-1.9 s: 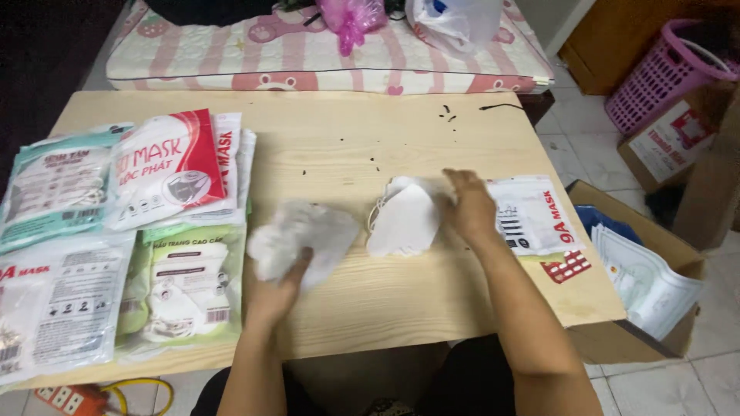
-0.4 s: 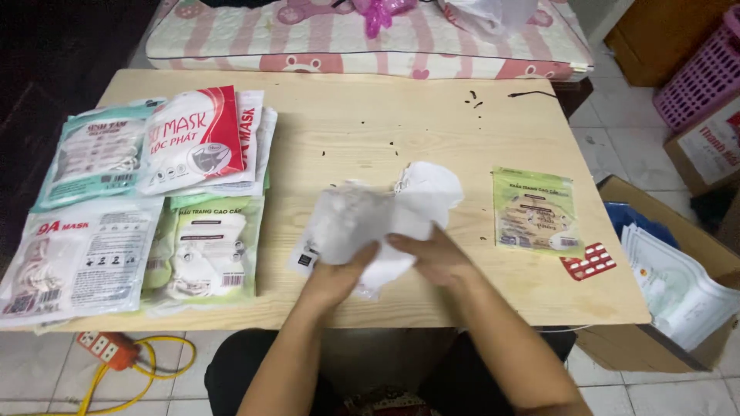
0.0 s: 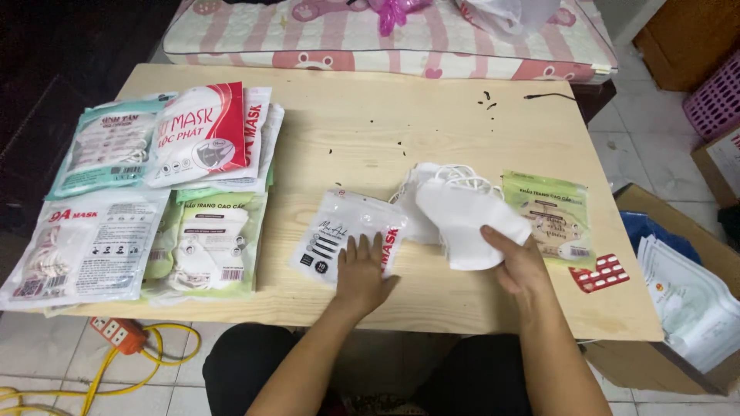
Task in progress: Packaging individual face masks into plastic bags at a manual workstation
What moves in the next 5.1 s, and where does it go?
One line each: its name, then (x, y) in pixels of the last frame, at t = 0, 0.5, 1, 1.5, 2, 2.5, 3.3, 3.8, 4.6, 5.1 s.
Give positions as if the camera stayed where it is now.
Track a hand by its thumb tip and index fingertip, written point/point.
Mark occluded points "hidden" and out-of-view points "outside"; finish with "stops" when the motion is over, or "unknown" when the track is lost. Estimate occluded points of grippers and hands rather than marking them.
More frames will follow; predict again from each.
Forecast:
stack of white face masks: (472, 220) (458, 226) (454, 235) (412, 311) (385, 335) (398, 264) (393, 271) hidden hidden hidden
white 9A MASK plastic bag: (350, 237) (335, 242) (322, 244) (331, 246) (352, 255) (347, 230) (343, 234) (350, 282) (296, 248) (120, 125)
left hand: (395, 280)/(377, 235) (368, 259)/(367, 240) (351, 264)/(347, 242) (368, 273)/(371, 255) (352, 275)/(351, 254) (355, 265)/(351, 242) (374, 277)/(379, 245) (347, 264)/(330, 212) (154, 269)/(99, 238) (55, 333)/outside
right hand: (480, 228)/(492, 211) (472, 233)/(479, 221) (466, 241)/(472, 230) (426, 303)/(424, 286) (390, 330)/(371, 332) (421, 270)/(419, 251) (386, 284)/(382, 254) (377, 277)/(365, 260) (314, 261)/(325, 257) (133, 131)/(141, 115)

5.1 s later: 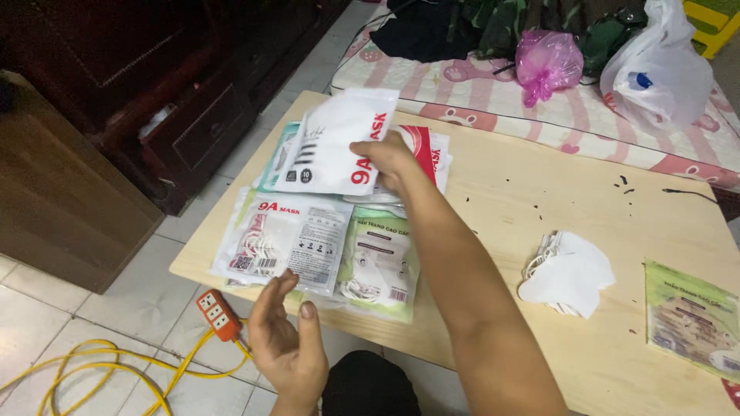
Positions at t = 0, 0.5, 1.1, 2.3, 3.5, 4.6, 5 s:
white 9A MASK plastic bag: (338, 143) (337, 159) stops
stack of white face masks: (567, 274) (567, 274) (567, 274) (517, 300) (526, 313) (493, 316) (496, 287)
white face mask: hidden hidden hidden (570, 267) (541, 302) (545, 287) (557, 324)
left hand: (306, 309)/(273, 285) (388, 303)/(377, 281) (517, 275)/(514, 265) (505, 274)/(516, 270) (515, 277)/(530, 278) (502, 275)/(499, 271) (491, 266)/(499, 264)
right hand: (351, 151)/(352, 138) (454, 181)/(457, 171) (572, 285)/(587, 266) (580, 264)/(610, 241) (565, 291)/(553, 289) (595, 294)/(578, 259) (574, 285)/(569, 282)

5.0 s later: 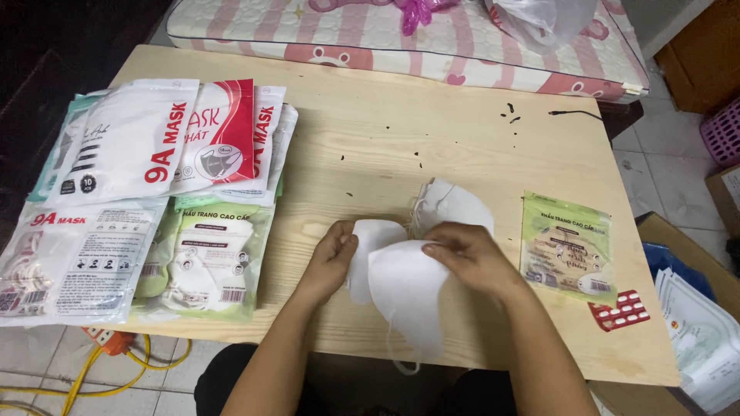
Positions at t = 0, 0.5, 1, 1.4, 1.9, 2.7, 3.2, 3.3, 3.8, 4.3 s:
stack of white face masks: (370, 254) (390, 265) (365, 249) (362, 250) (384, 269) (371, 258) (368, 258) (366, 256) (357, 253) (379, 261)
white face mask: (409, 294) (392, 265) hidden hidden hidden hidden hidden hidden hidden hidden
white face mask: hidden hidden (456, 221) (462, 218) (391, 271) hidden hidden hidden hidden hidden
white face mask: hidden hidden hidden hidden (451, 214) (451, 214) (449, 220) (449, 219) (407, 248) (378, 264)
left hand: (355, 236)/(366, 231) (356, 235)/(370, 230) (340, 227)/(350, 218) (338, 226)/(348, 218) (351, 229)/(364, 222) (344, 229)/(355, 223) (344, 227)/(356, 224) (342, 228)/(352, 223) (336, 225)/(348, 220) (345, 226)/(358, 221)
right hand: (426, 248)/(422, 245) (410, 236)/(408, 234) (475, 222)/(494, 202) (484, 212)/(489, 206) (411, 242)/(412, 232) (465, 225)/(489, 203) (471, 213)/(478, 207) (474, 209)/(477, 200) (436, 232)/(436, 212) (410, 243)/(409, 231)

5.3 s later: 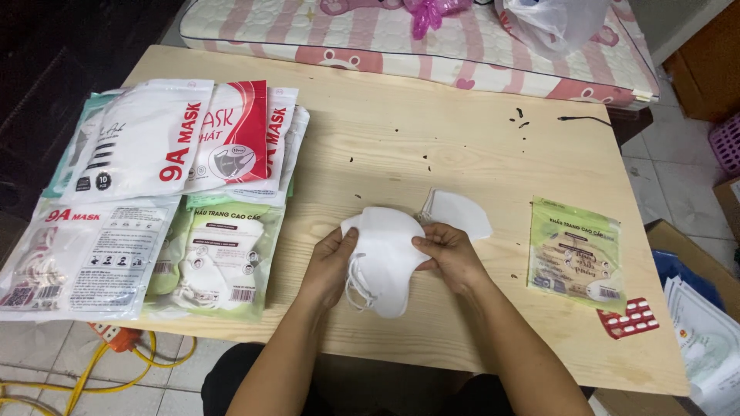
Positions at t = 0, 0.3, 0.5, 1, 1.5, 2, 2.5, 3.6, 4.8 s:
stack of white face masks: (380, 259) (368, 255) (384, 259) (370, 254) (371, 258) (362, 251) (378, 261) (380, 256) (381, 264)
white face mask: (388, 259) (411, 245) (397, 259) hidden hidden hidden hidden hidden hidden
small bunch of white face masks: (458, 214) (458, 214) (458, 214) (458, 214) (454, 225) (447, 241) (389, 260) (380, 251) (364, 263)
right hand: (411, 239)/(413, 233) (436, 228)/(436, 222) (421, 235)/(422, 231) (457, 218)/(467, 206) (474, 218)/(483, 206) (482, 213)/(487, 204) (425, 232)/(428, 224) (432, 228)/(435, 222) (417, 238)/(420, 226)

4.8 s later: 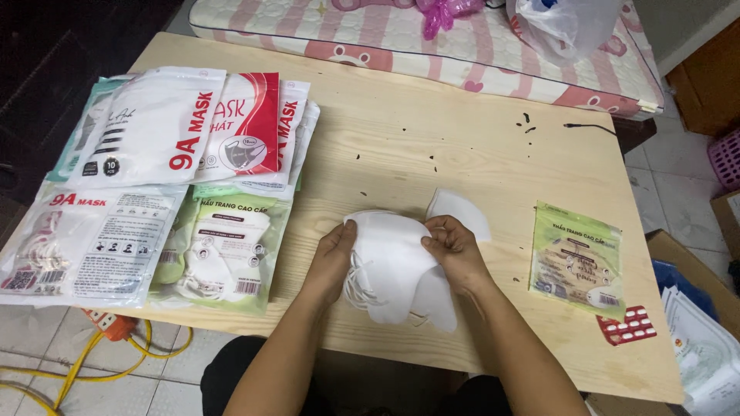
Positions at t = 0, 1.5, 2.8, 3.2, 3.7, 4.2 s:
stack of white face masks: (386, 263) (358, 243) (374, 254) (373, 252) (370, 249) (387, 254)
white face mask: (435, 300) (425, 282) (380, 255) hidden hidden hidden
white face mask: (460, 214) (460, 214) (460, 214) (459, 229) (445, 236) (399, 258)
left hand: (350, 220)/(366, 226) (338, 218)/(339, 215) (355, 220)/(357, 219) (354, 221)/(356, 220) (353, 222)/(355, 220) (353, 219)/(364, 220)
right hand: (423, 238)/(426, 227) (435, 259)/(438, 249) (460, 234)/(488, 206) (464, 228)/(474, 211) (460, 226)/(465, 199) (410, 242)/(415, 221)

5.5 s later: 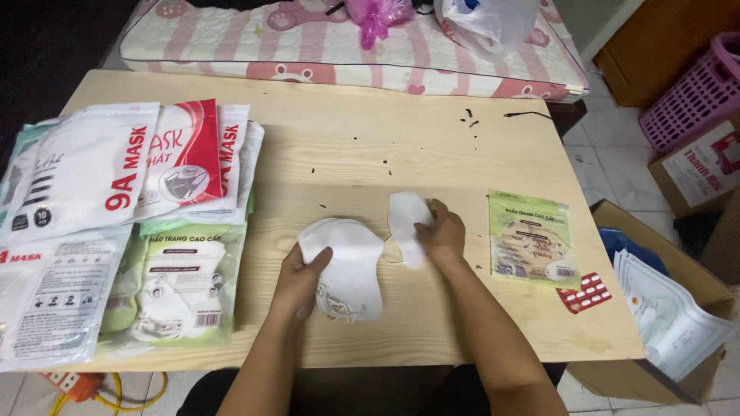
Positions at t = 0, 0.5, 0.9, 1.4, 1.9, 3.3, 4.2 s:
stack of white face masks: (342, 266) (346, 264) (343, 268) (365, 260) (359, 270) (390, 246) (361, 292)
white face mask: (409, 226) (370, 249) hidden hidden hidden hidden hidden
left hand: (332, 248)/(325, 236) (324, 234)/(322, 232) (323, 249)/(292, 227) (317, 247)/(335, 242) (318, 246)/(341, 268) (339, 257)/(327, 234) (338, 253)/(356, 263)
right hand: (416, 224)/(435, 202) (381, 237)/(397, 205) (379, 281)/(375, 235) (390, 271)/(381, 259) (372, 282)/(381, 278) (401, 256)/(410, 236) (381, 292)/(369, 275)

